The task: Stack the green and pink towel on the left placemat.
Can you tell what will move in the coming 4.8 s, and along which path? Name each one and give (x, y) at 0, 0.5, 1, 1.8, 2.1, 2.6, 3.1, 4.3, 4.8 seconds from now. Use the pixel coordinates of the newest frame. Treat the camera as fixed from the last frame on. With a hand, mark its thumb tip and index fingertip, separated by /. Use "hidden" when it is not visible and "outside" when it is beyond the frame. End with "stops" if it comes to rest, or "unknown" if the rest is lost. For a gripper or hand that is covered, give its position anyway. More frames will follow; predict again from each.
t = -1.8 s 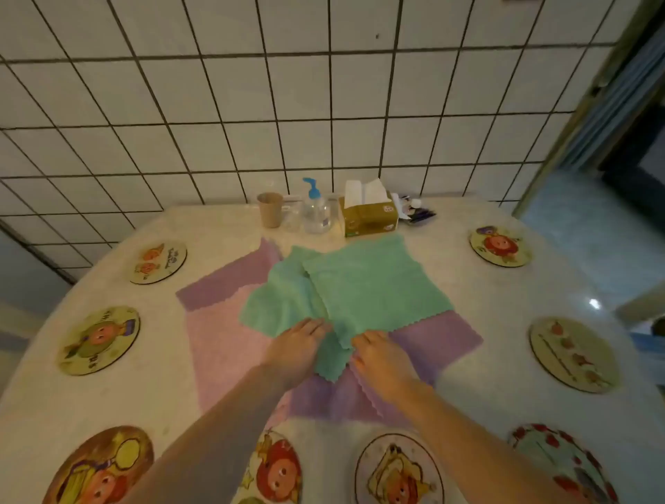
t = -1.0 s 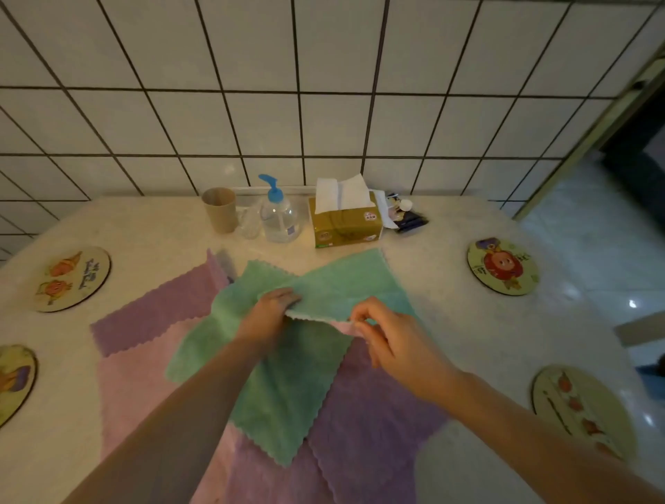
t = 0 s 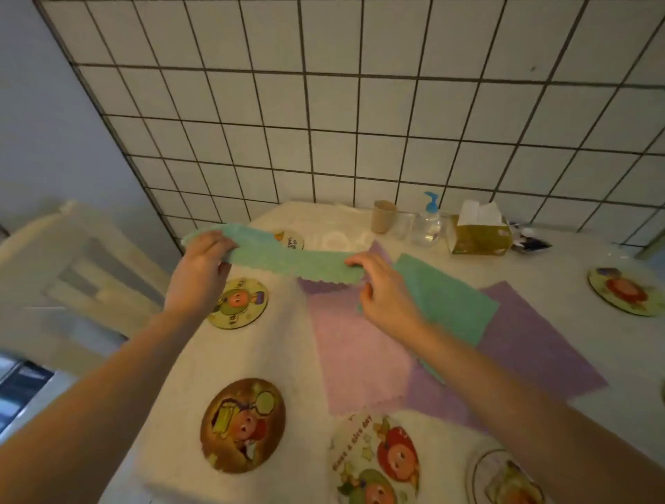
green and pink towel: (283, 257) (239, 406) (242, 394) (254, 386) (253, 385) (253, 385) (249, 381) (250, 402) (230, 385)
left hand: (226, 265)/(231, 245) (147, 482)/(162, 482) (170, 395)/(168, 384) (199, 352)/(196, 360) (195, 361)/(185, 366) (193, 377)/(187, 367) (231, 441)/(239, 406) (254, 435)/(264, 425) (211, 399)/(223, 403)
right hand: (370, 288)/(349, 263) (294, 477)/(282, 472) (300, 387)/(305, 394) (308, 352)/(306, 359) (300, 353)/(309, 355) (308, 353)/(312, 354) (296, 426)/(281, 413) (308, 394)/(272, 399) (254, 367)/(269, 362)

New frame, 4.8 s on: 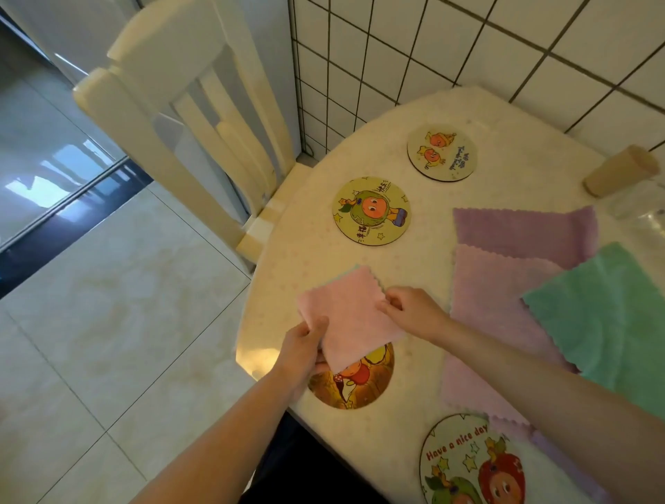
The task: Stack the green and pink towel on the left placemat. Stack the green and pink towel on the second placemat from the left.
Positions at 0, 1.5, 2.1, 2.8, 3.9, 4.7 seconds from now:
green and pink towel: (350, 316) (361, 287) (430, 156) (443, 157) (445, 152) (445, 152)
green and pink towel: (610, 322) (610, 322) (610, 322) (610, 322) outside outside
left hand: (325, 320)/(333, 326) (331, 315)/(321, 310) (403, 129)/(395, 128) (418, 123)/(410, 115) (548, 352)/(575, 339) (631, 205)/outside
right hand: (377, 304)/(399, 312) (382, 264)/(378, 246) (467, 157)/(473, 150) (493, 183)/(498, 178) (587, 398)/(592, 396) outside

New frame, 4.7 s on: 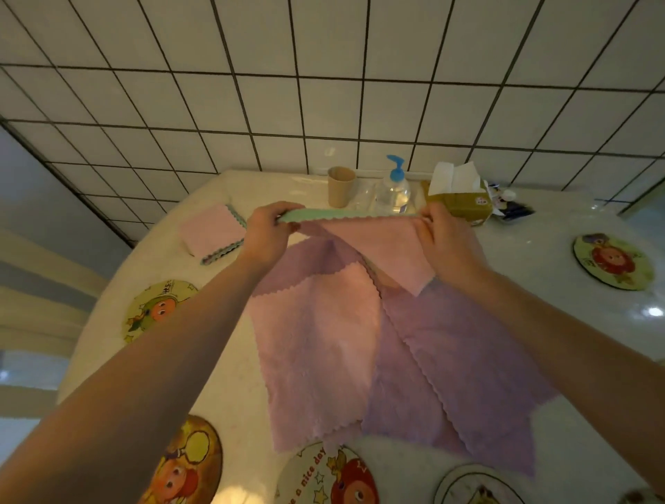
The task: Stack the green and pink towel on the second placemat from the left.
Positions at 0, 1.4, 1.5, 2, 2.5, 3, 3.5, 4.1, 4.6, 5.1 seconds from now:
green and pink towel: (374, 237) (203, 438) (213, 429) (222, 420) (219, 417) (218, 414) (217, 406) (192, 451) (197, 460) (159, 450)
left hand: (289, 225)/(305, 210) (74, 497)/outside (84, 466)/(85, 481) (101, 419)/(110, 424) (98, 428)/(87, 418) outside/(144, 476) outside/(103, 468) outside outside outside/(115, 503)
right hand: (414, 216)/(417, 218) (241, 447)/(243, 446) (250, 413)/(251, 408) (265, 377)/(269, 376) (264, 376)/(269, 367) (275, 495)/(231, 455) (263, 484)/(223, 456) outside (215, 447)/(176, 458) (152, 420)/(157, 425)

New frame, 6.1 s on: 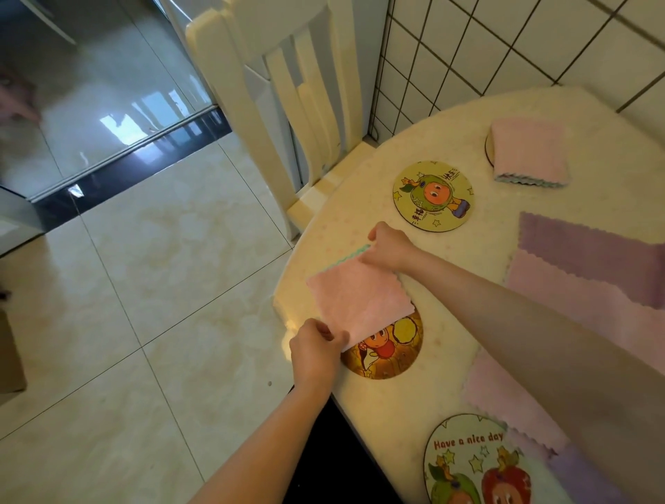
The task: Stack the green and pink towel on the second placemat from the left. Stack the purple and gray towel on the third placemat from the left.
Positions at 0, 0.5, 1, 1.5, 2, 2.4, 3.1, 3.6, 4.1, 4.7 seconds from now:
green and pink towel: (359, 297) (361, 289) (413, 197) (430, 205) (430, 204) (437, 202) (429, 196) stops
purple and gray towel: outside outside outside outside outside outside outside outside outside (586, 288)
left hand: (342, 327)/(330, 330) (349, 329)/(337, 325) (367, 188)/(366, 183) (411, 167)/(408, 161) (405, 167)/(400, 159) (418, 180)/(426, 169) (621, 466)/(620, 454) outside outside (541, 274)/(585, 263)
right hand: (362, 256)/(374, 241) (363, 262)/(361, 252) (467, 184)/(475, 175) (464, 217)/(471, 220) (463, 215)/(475, 218) (519, 271)/(522, 265) outside outside outside outside

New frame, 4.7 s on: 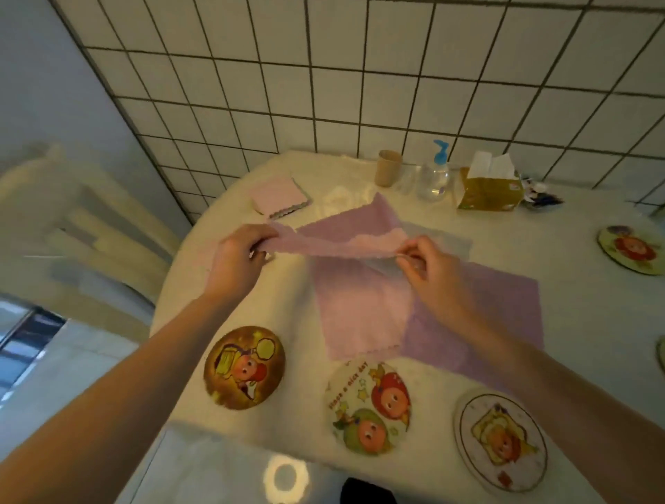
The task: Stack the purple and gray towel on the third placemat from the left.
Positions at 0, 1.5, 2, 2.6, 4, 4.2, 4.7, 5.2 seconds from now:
purple and gray towel: (330, 244) (294, 364) (295, 363) (286, 348) (269, 343) (278, 347) (258, 340) (252, 342)
left hand: (261, 251)/(274, 232) (220, 324)/(222, 329) (229, 324)/(221, 323) (219, 306)/(211, 301) (303, 372)/(298, 352) (307, 378)/(299, 357) (263, 351)/(273, 360) (241, 351)/(235, 348)
right hand: (399, 258)/(400, 254) (349, 333)/(351, 329) (338, 326)/(341, 319) (360, 319)/(363, 318) (331, 366)/(301, 354) (332, 330)/(299, 323) (302, 328)/(281, 324) (264, 311)/(269, 312)

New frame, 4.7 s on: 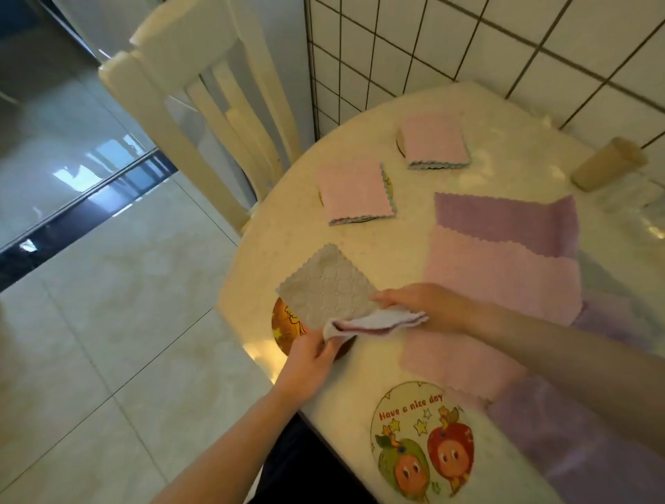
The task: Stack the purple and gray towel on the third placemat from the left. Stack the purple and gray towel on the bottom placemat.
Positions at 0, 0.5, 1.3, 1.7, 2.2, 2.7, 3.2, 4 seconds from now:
purple and gray towel: (338, 296) (330, 292) (333, 295) (335, 305) (319, 324) (311, 325) stops
purple and gray towel: (587, 410) (587, 410) (587, 410) (587, 410) (587, 410) (587, 410) (587, 410) outside
left hand: (346, 330)/(348, 338) (321, 308)/(315, 299) (319, 325)/(310, 328) (310, 338)/(306, 340) (284, 351)/(270, 354) (355, 337)/(358, 320) (482, 427)/(502, 411) (538, 473)/(564, 451)
right hand: (392, 318)/(371, 300) (359, 274)/(363, 276) (317, 255)/(331, 247) (333, 261)/(343, 256) (333, 283)/(339, 276) (419, 322)/(414, 313) (576, 494)/(580, 484) outside

